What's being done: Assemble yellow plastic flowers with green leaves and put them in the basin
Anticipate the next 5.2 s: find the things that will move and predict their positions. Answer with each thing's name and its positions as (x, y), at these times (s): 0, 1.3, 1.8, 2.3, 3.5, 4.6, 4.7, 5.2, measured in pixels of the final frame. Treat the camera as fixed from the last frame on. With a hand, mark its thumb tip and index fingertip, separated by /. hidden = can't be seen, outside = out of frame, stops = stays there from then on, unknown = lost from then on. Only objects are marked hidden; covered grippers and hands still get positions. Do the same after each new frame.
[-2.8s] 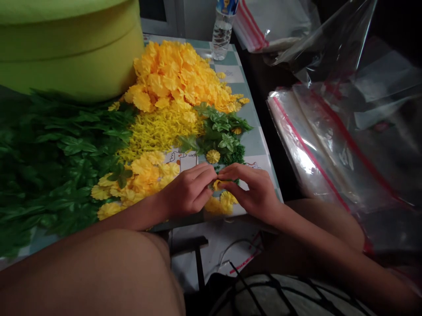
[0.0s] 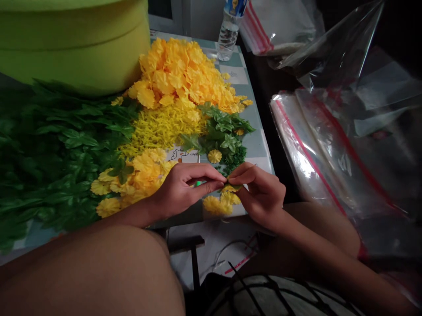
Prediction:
yellow plastic flower with green leaf: (228, 187) (218, 178) hidden hidden hidden hidden hidden hidden
yellow plastic flower head: hidden hidden (185, 182) (185, 182) (188, 159) (202, 175) (202, 176) (202, 172)
left hand: (223, 183)/(225, 184) (222, 183)/(219, 197) unknown
right hand: (235, 186)/(232, 191) (219, 182)/(217, 173) (221, 171)/(215, 162) (189, 155)/(185, 157) (207, 165)/(210, 165) (206, 176)/(208, 176) (205, 176)/(210, 178) (212, 181)/(211, 184)

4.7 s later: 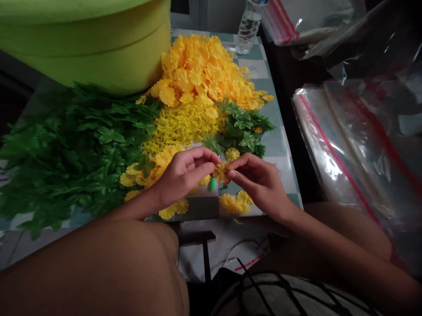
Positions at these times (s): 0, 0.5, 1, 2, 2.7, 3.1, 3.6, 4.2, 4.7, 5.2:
yellow plastic flower head: (222, 172) (222, 168) (226, 178) (243, 174) (235, 169) (230, 177) (228, 183) (235, 177) (235, 174) (238, 168)
yellow petal layer: hidden hidden hidden (212, 239) (226, 173) (227, 175) (226, 183) hidden hidden hidden
yellow petal layer: hidden hidden hidden hidden hidden hidden hidden (204, 177) (208, 178) (217, 176)
left hand: (215, 166)/(220, 165) (220, 169)/(215, 155) (226, 173)/(222, 186) (237, 249)/(223, 255) (225, 175)/(224, 156) (227, 180)/(224, 171) (225, 184)/(229, 182) (202, 156)/(203, 157) (208, 174)/(207, 172) (214, 168)/(212, 162)
right hand: (227, 173)/(230, 175) (232, 178)/(232, 181) (232, 178)/(231, 184) (248, 173)/(254, 175) (236, 179)/(237, 181) (236, 183)/(237, 186) (233, 187)/(233, 192) (231, 176)/(237, 176) (231, 175)/(238, 173) (236, 169)/(240, 167)

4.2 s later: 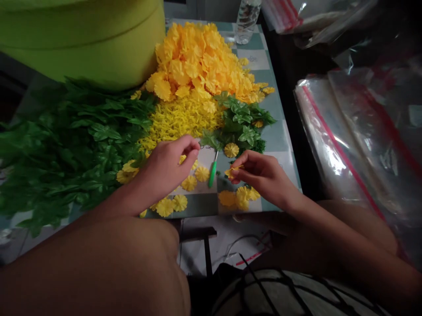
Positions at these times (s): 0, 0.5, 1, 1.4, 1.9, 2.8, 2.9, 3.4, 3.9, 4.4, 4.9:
yellow plastic flower head: (233, 173) (233, 170) (236, 164) (238, 164) (224, 173) (224, 181) (224, 181) (225, 178) (231, 171) (233, 168) (229, 170)
yellow petal layer: (202, 174) (206, 174) (215, 173) (212, 161) (221, 169) (223, 180) (224, 181) (225, 178) hidden hidden hidden
small green plastic leaf: (211, 140) (211, 140) (211, 140) (211, 140) (211, 140) (211, 140) (211, 140) (211, 140) (211, 140) (211, 140) (216, 147)
left hand: (198, 152)/(200, 153) (206, 170)/(205, 168) (211, 164)/(210, 158) (211, 162)/(215, 163) (220, 174)/(216, 172) (220, 184)/(222, 181) (218, 184)/(221, 182) (217, 180)/(224, 177) (209, 151)/(212, 155) (205, 139)/(206, 144) (210, 139)/(206, 138)
right hand: (229, 172)/(235, 172) (229, 171)/(236, 169) (234, 164)/(238, 162) (233, 167)/(239, 165) (225, 176)/(225, 178) (221, 184)/(220, 172) (220, 183)/(222, 182) (234, 180)/(231, 186) (233, 171)/(238, 174) (232, 169)/(239, 170) (229, 172)/(232, 170)

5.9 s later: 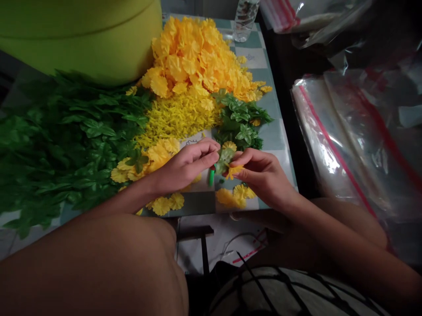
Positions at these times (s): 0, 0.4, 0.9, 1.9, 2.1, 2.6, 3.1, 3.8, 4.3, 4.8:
yellow plastic flower head: (234, 171) (230, 175) (229, 173) (250, 146) (250, 147) (249, 146) (245, 150) (229, 157) (227, 155) (235, 153)
left hand: (219, 153)/(214, 166) (222, 164)/(225, 165) (223, 170)/(226, 166) (227, 179)/(220, 177) (226, 172)/(222, 175) (220, 174)/(216, 170) (214, 173)/(208, 170) (215, 174)/(208, 170) (212, 174)/(210, 175) (218, 169)/(211, 167)
right hand: (231, 174)/(237, 168) (227, 175)/(234, 175) (228, 173)/(235, 174) (247, 148)/(257, 145) (246, 150)/(257, 146) (246, 149)/(257, 145) (243, 151)/(254, 148) (226, 158)/(234, 156) (225, 156)/(234, 154) (231, 156)/(240, 151)

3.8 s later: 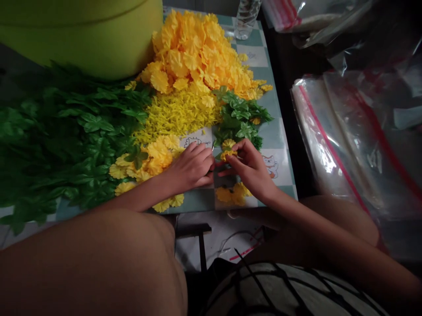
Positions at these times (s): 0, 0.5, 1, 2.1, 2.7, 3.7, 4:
yellow plastic flower head: (229, 154) (228, 152) (236, 150) (236, 153) (223, 169) stops
small green plastic leaf: hidden hidden (229, 154) (230, 156) (223, 163) hidden hidden
left hand: (215, 172)/(208, 167) (211, 171)/(210, 172) (218, 166)/(212, 164) (213, 160)/(215, 160) (218, 161)/(216, 164) (219, 165)/(219, 168) (219, 164)/(220, 168)
right hand: (226, 155)/(234, 154) (225, 153)/(234, 151) (231, 153)/(241, 149) (233, 156)/(241, 154) (227, 166)/(223, 168) (229, 167)/(223, 166) (230, 166)/(225, 168)

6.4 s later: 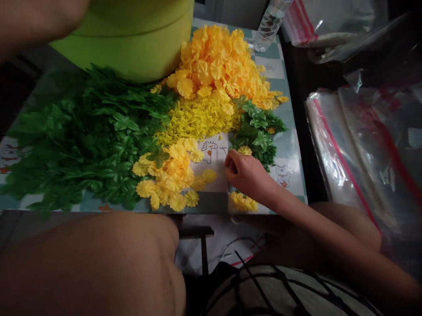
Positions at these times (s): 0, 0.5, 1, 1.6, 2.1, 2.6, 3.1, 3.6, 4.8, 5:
green-handled needle tool: (226, 154) (250, 160) (261, 149) (245, 169) (245, 170) (239, 164) (226, 161) (231, 158) (210, 157) (210, 158)
small yellow plastic stamen: hidden hidden (224, 131) (214, 159) (214, 161) (216, 160) (218, 159) (221, 157) (208, 158) (208, 158)
yellow petal layer: (209, 176) (209, 176) (209, 176) (209, 176) (209, 176) hidden hidden hidden (220, 167) (219, 165)
right hand: (232, 168)/(227, 168) (251, 161)/(245, 162) (254, 160)/(248, 153) (243, 177)/(235, 175) (242, 179)/(234, 178) (226, 176)/(222, 171) (223, 164)/(228, 173) (221, 157)/(224, 162) (223, 164)/(223, 157) (224, 160)/(223, 161)

